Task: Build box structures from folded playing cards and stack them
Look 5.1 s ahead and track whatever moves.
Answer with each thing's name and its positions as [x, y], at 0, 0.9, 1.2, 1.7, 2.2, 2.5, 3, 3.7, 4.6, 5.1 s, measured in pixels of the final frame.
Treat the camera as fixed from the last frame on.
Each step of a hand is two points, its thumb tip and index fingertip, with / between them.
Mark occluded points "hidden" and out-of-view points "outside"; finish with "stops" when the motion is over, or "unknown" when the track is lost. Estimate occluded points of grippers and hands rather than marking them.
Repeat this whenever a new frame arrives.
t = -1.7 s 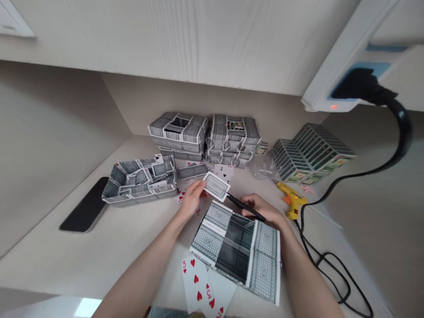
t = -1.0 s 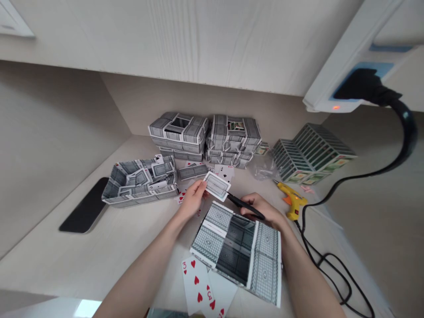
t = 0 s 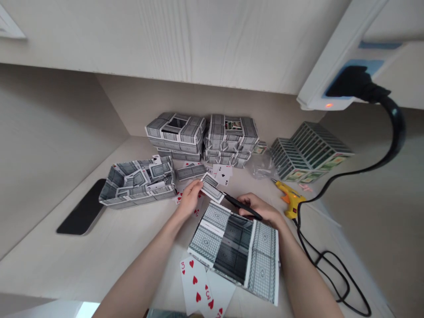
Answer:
black scissors: [240, 205] [240, 204] [238, 203] [242, 190] [246, 186] stops
playing-card box with dark window: [235, 249] [235, 249] [235, 249] [235, 249] [235, 249] [235, 249] [235, 249] [232, 257] [237, 262] [228, 218]
grey-backed playing card piece: [212, 191] [213, 190] [212, 189] [209, 185] [205, 186] stops
grey-backed playing card piece: [211, 180] [211, 180] [216, 183] [225, 205] [225, 205] [225, 205] [224, 205] [232, 200] [248, 180] [274, 178]
left hand: [203, 184]/[204, 188] [205, 184]/[209, 186] [205, 184]/[208, 187] [206, 184]/[206, 183] [207, 185]/[200, 181] [206, 186]/[202, 177] [201, 185]/[197, 172] [219, 221]/[228, 214] [226, 238]/[234, 234] [217, 208]/[216, 205]
right hand: [235, 214]/[245, 213] [234, 211]/[242, 213] [232, 210]/[241, 213] [238, 197]/[246, 203] [251, 194]/[252, 189] [253, 196]/[250, 189] [228, 215]/[228, 197] [233, 204]/[232, 200] [248, 187]/[251, 186] [276, 179]/[273, 188]

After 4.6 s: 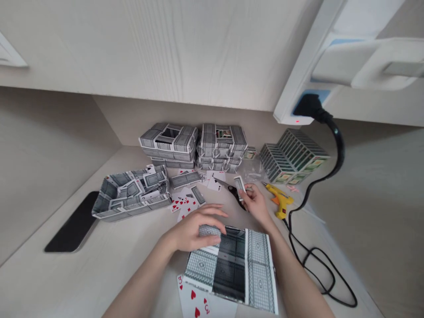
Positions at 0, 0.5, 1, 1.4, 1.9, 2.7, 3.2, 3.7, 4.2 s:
playing-card box with dark window: [231, 264] [223, 223] [224, 231] stops
grey-backed playing card piece: [240, 185] [262, 182] [253, 196] [245, 190] [238, 197] [213, 215] stops
left hand: [221, 242]/[228, 237] [211, 214]/[210, 211] [212, 214]/[210, 225] [197, 196]/[200, 194] [203, 196]/[207, 186] [203, 196]/[207, 189] stops
right hand: [240, 191]/[243, 190] [264, 183]/[263, 191] [253, 200]/[252, 207] [247, 194]/[247, 201] [241, 201]/[240, 211] [218, 216]/[222, 231] stops

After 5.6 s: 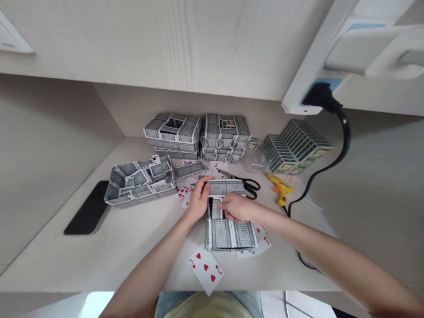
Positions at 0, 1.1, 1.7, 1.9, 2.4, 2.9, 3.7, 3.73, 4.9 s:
grey-backed playing card piece: [216, 208] [214, 208] [213, 208] [212, 208] [213, 208] [213, 208] [213, 209] [213, 209] [206, 207]
left hand: [209, 185]/[213, 179] [209, 185]/[213, 180] [209, 186]/[214, 181] [209, 185]/[213, 180] [208, 185]/[213, 181] [207, 185]/[212, 181] [206, 184]/[209, 178] [204, 183]/[207, 177] [199, 187]/[201, 184]
right hand: [218, 206]/[225, 212] [214, 205]/[224, 215] [216, 217]/[212, 219] [216, 213]/[211, 215] [214, 213]/[215, 210] [214, 213]/[216, 210] [214, 211]/[217, 210] [214, 210]/[218, 210] [238, 196]/[245, 180]

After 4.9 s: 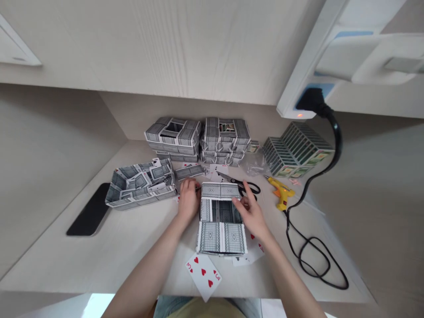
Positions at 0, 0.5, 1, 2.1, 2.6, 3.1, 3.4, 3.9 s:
grey-backed playing card piece: hidden [197, 184] [196, 188] [228, 208] [228, 208] [228, 206] [230, 207] [230, 209]
left hand: [199, 190]/[201, 186] [195, 185]/[197, 180] [199, 186]/[192, 177] [229, 203]/[229, 203] [229, 202]/[231, 199] [230, 203]/[228, 195] [232, 203]/[229, 201] [234, 209]/[231, 202]
right hand: [237, 200]/[245, 183] [240, 187]/[234, 181] [241, 189]/[233, 186] [238, 191]/[231, 188] [232, 197]/[231, 187] stops

